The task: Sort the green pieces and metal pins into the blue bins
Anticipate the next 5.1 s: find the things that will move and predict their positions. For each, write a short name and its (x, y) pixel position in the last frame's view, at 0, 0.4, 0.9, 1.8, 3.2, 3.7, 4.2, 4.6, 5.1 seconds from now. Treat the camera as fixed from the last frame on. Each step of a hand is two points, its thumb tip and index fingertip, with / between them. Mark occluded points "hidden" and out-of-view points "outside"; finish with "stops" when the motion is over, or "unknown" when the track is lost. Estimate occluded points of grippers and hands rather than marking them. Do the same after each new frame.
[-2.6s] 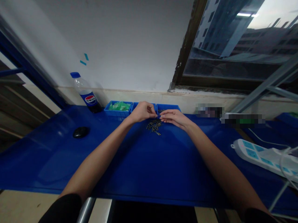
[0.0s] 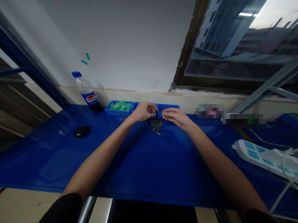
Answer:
left hand: (155, 116)/(157, 112) (144, 123)/(149, 121) (147, 123)/(152, 120) (154, 118)/(158, 116) (140, 127)/(146, 124) (157, 116)/(160, 114) (155, 121)/(158, 120) (155, 132)/(158, 134) (152, 126)/(154, 128)
right hand: (163, 114)/(164, 112) (167, 109)/(168, 107) (166, 110)/(166, 109) (164, 113)/(163, 112) (162, 120)/(161, 119) (160, 122)/(161, 120) (165, 113)/(167, 111) stops

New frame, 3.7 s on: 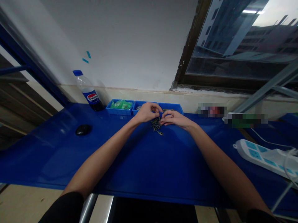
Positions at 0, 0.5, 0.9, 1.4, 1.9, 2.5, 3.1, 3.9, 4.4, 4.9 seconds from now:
left hand: (158, 115)/(161, 113) (156, 120)/(158, 119) (156, 131)/(159, 133) (153, 125)/(155, 127) (156, 121)/(157, 122) (158, 120)/(158, 117) (148, 124)/(153, 122) (160, 115)/(159, 114) (151, 124)/(155, 121) (150, 118)/(156, 118)
right hand: (161, 121)/(162, 119) (166, 112)/(168, 110) (168, 110)/(168, 109) (167, 111)/(167, 110) (166, 112)/(166, 111) (164, 115)/(165, 113) (167, 111)/(167, 109) (164, 115)/(164, 113) (169, 110)/(169, 107) (167, 110)/(168, 109)

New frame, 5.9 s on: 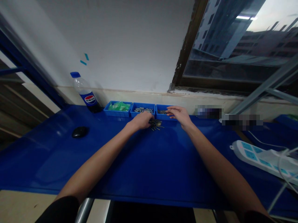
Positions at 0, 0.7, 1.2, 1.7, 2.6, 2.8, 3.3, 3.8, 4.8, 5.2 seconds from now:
left hand: (149, 124)/(154, 121) (147, 122)/(155, 120) (161, 115)/(158, 115) (159, 118)/(158, 113) (147, 124)/(152, 124) (148, 123)/(152, 123) (149, 124)/(152, 122) (148, 124)/(152, 124) (149, 120)/(156, 116) (158, 117)/(158, 117)
right hand: (168, 110)/(167, 109) (167, 111)/(166, 110) (161, 114)/(160, 114) (162, 115)/(162, 114) (165, 111)/(166, 111) (165, 111)/(166, 112) (164, 112)/(166, 112) (164, 113)/(165, 112) (163, 113)/(164, 113) (161, 117)/(161, 116)

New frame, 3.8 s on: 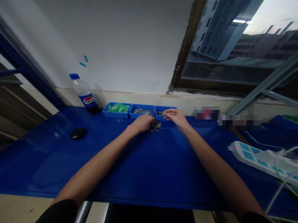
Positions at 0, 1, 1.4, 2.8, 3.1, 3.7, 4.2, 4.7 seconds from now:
left hand: (147, 125)/(151, 125) (148, 121)/(155, 118) (157, 119)/(157, 118) (147, 124)/(152, 123) (147, 124)/(152, 124) (154, 120)/(156, 112) (156, 121)/(155, 113) (148, 124)/(152, 124)
right hand: (163, 114)/(164, 114) (162, 115)/(163, 115) (160, 119)/(159, 117) (158, 124)/(158, 121) (157, 127)/(157, 123) (155, 122)/(155, 119) (158, 119)/(158, 118) (167, 111)/(167, 108)

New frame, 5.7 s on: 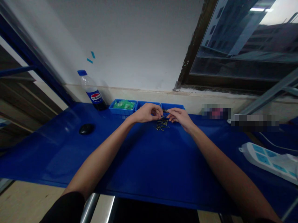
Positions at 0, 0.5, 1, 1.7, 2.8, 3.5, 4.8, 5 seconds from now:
left hand: (160, 119)/(163, 117) (159, 119)/(161, 116) (151, 119)/(153, 119) (159, 118)/(165, 114) unknown
right hand: (167, 111)/(167, 113) (166, 117)/(165, 115) (172, 110)/(172, 107) (170, 112)/(169, 111) (171, 111)/(171, 109) (169, 112)/(168, 111) (171, 109)/(171, 108) (170, 109)/(170, 109)

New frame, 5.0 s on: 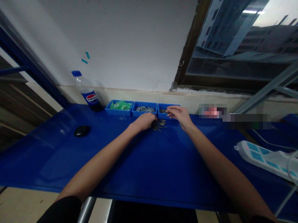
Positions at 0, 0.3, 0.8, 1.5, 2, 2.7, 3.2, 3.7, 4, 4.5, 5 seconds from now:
left hand: (150, 121)/(157, 122) (150, 121)/(156, 121) (156, 117)/(162, 115) (155, 117)/(161, 113) (152, 122)/(156, 120) (152, 121)/(156, 121) (157, 118)/(159, 114) (158, 118)/(161, 113) (159, 118)/(161, 113) (156, 125)/(164, 125) (154, 122)/(161, 122)
right hand: (167, 109)/(167, 109) (166, 110)/(166, 110) (165, 112)/(165, 112) (162, 117)/(161, 115) (168, 110)/(167, 109) (167, 110)/(167, 110) (165, 113)/(164, 112) (162, 116)/(162, 115) (162, 118)/(161, 116) (167, 111)/(167, 110) (167, 111)/(166, 111)

